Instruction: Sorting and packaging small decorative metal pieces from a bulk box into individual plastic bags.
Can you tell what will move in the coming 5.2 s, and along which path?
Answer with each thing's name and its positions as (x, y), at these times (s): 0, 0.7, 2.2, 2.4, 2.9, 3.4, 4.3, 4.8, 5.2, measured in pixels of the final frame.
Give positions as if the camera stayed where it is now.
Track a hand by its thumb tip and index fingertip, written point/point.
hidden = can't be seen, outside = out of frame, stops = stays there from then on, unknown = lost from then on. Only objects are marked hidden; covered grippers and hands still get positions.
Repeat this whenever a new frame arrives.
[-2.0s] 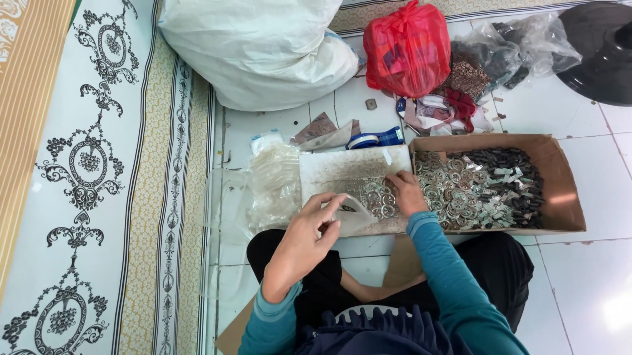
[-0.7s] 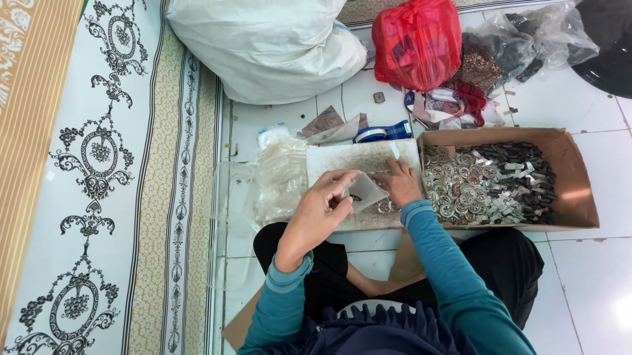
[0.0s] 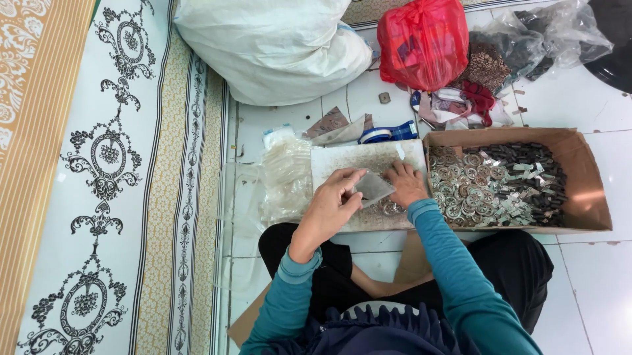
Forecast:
small clear plastic bag: (371, 188) (362, 179) (367, 178) (366, 175) (361, 172) (356, 169) (365, 172) (367, 177) (364, 172)
round ornamental metal piece: hidden hidden (401, 173) (389, 162) hidden hidden hidden hidden hidden
left hand: (357, 193)/(360, 167) (346, 183)/(348, 163) (353, 178)/(353, 158) (354, 176)/(353, 156) (349, 175)/(349, 153) (341, 173)/(339, 153) (347, 182)/(346, 152) (356, 184)/(354, 162) (349, 179)/(346, 157)
right hand: (387, 186)/(386, 175) (388, 171)/(393, 162) (408, 177)/(411, 172) (397, 164)/(400, 158) (391, 181)/(390, 174) (386, 194)/(388, 189) (410, 191)/(412, 184) (410, 199)/(413, 193) (380, 162)/(379, 154)

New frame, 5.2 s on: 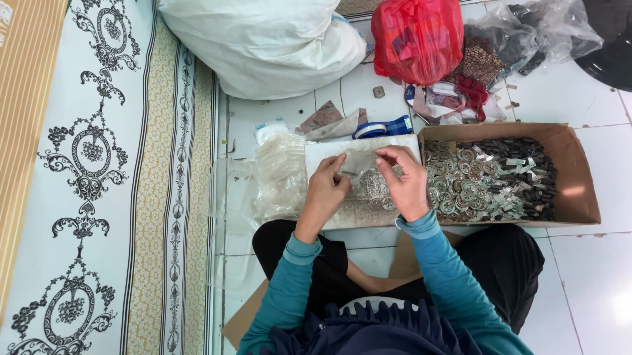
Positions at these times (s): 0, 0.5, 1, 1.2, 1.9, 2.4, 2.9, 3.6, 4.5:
small clear plastic bag: (360, 169) (369, 167) (365, 168) (364, 167) (382, 167) (371, 162) (382, 163) (382, 168) (367, 173)
round ornamental metal piece: (388, 203) (393, 194) (399, 183) (377, 161) hidden hidden hidden hidden hidden
round ornamental metal piece: hidden hidden hidden hidden (398, 189) (377, 154) hidden hidden hidden
round ornamental metal piece: hidden hidden hidden hidden hidden hidden (394, 183) (393, 186) (362, 168)
left hand: (345, 176)/(342, 153) (353, 175)/(352, 149) (351, 176)/(349, 154) (353, 175)/(349, 152) (369, 178)/(370, 150) (358, 171)/(354, 148) (367, 176)/(367, 148) (367, 179)/(367, 152) (355, 172)/(352, 149)
right hand: (377, 159)/(376, 151) (384, 204)/(386, 194) (405, 184)/(404, 175) (385, 160)/(384, 153) (394, 191)/(402, 185) (387, 149)/(390, 142) (392, 185)/(396, 176) (390, 186)/(398, 176) (378, 154)/(378, 144)

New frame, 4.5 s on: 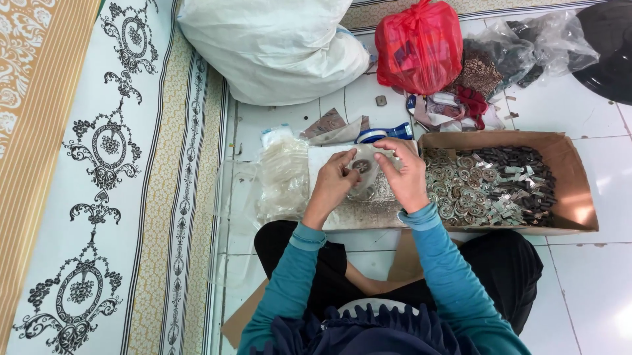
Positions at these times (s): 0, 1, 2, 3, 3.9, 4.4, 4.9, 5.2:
small clear plastic bag: (365, 171) (344, 171) (368, 147) (367, 210) (366, 206) (367, 205) stops
left hand: (354, 170)/(352, 149) (322, 173)/(320, 157) (313, 185)/(311, 172) (362, 210)/(364, 199) (355, 212)/(355, 190) (358, 203)/(361, 187) (353, 211)/(357, 195) (358, 229)/(369, 209)
right hand: (377, 153)/(376, 143) (359, 169)/(365, 161) (372, 156)/(372, 156) (381, 210)/(370, 198) (383, 203)/(378, 192) (371, 201)/(369, 187) (387, 216)/(381, 202) (399, 236)/(385, 218)

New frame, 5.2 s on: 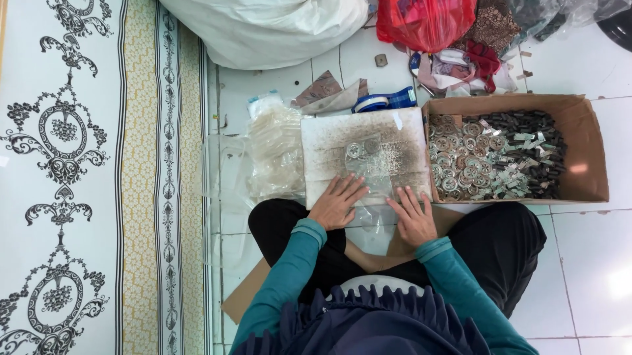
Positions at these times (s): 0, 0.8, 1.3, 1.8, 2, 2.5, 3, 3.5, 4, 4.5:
small clear plastic bag: (370, 184) (369, 182) (368, 178) (369, 187) (371, 185) (367, 184) (368, 186) (366, 175) stops
left hand: (356, 208)/(369, 187) (359, 207)/(373, 194) (361, 208)/(373, 194) (359, 207)/(373, 194) (359, 207)/(373, 195) (354, 211)/(369, 190) (364, 211)/(370, 184) (350, 186)/(349, 182) (369, 194)/(372, 174) (369, 208)/(363, 176)
right hand: (399, 215)/(386, 198) (387, 237)/(377, 226) (360, 225)/(353, 218) (369, 244)/(363, 242) (411, 218)/(397, 209) (384, 206)/(375, 195) (375, 202)/(373, 196) (384, 182)/(392, 160) (381, 182)/(373, 172) (383, 182)/(377, 164)

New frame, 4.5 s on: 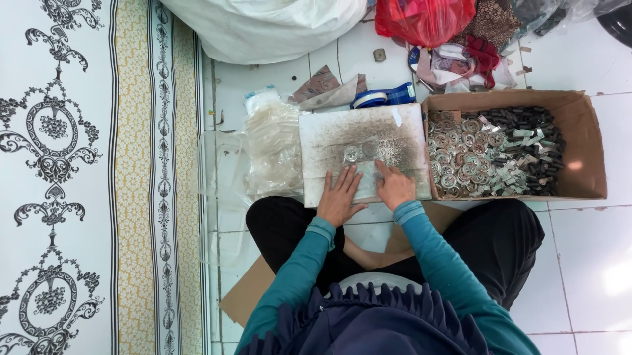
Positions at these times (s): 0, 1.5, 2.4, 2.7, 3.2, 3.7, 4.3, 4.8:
left hand: (368, 205)/(362, 173) (360, 186)/(361, 186) (366, 206)/(362, 204) (366, 200)/(361, 199) (362, 179)/(358, 179) (358, 179)/(355, 176) (363, 188)/(368, 182) (367, 191)/(364, 187)
right hand: (382, 178)/(377, 161) (384, 184)/(383, 176) (383, 202)/(385, 199) (385, 195)/(387, 191) (387, 177)/(390, 167) (385, 174)/(390, 171) (379, 184)/(375, 176) (378, 188)/(377, 183)

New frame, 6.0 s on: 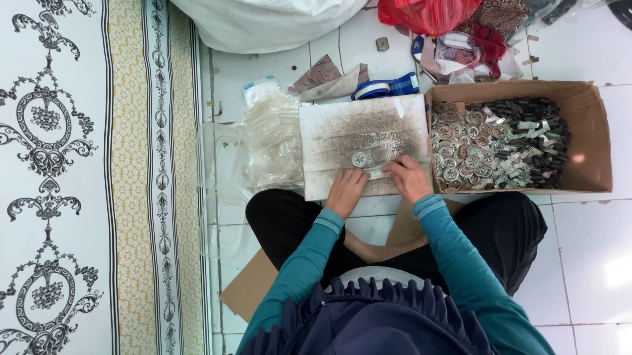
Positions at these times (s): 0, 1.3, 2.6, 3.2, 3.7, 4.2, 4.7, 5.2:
left hand: (362, 182)/(367, 177) (354, 173)/(359, 172) (372, 187)/(380, 167) stops
right hand: (389, 170)/(384, 170) (387, 163)/(388, 160) (414, 103)/(406, 103) (406, 83)/(405, 81) (409, 80)/(407, 82) (426, 75)/(419, 67) (424, 80)/(420, 68) (430, 67)/(435, 50)

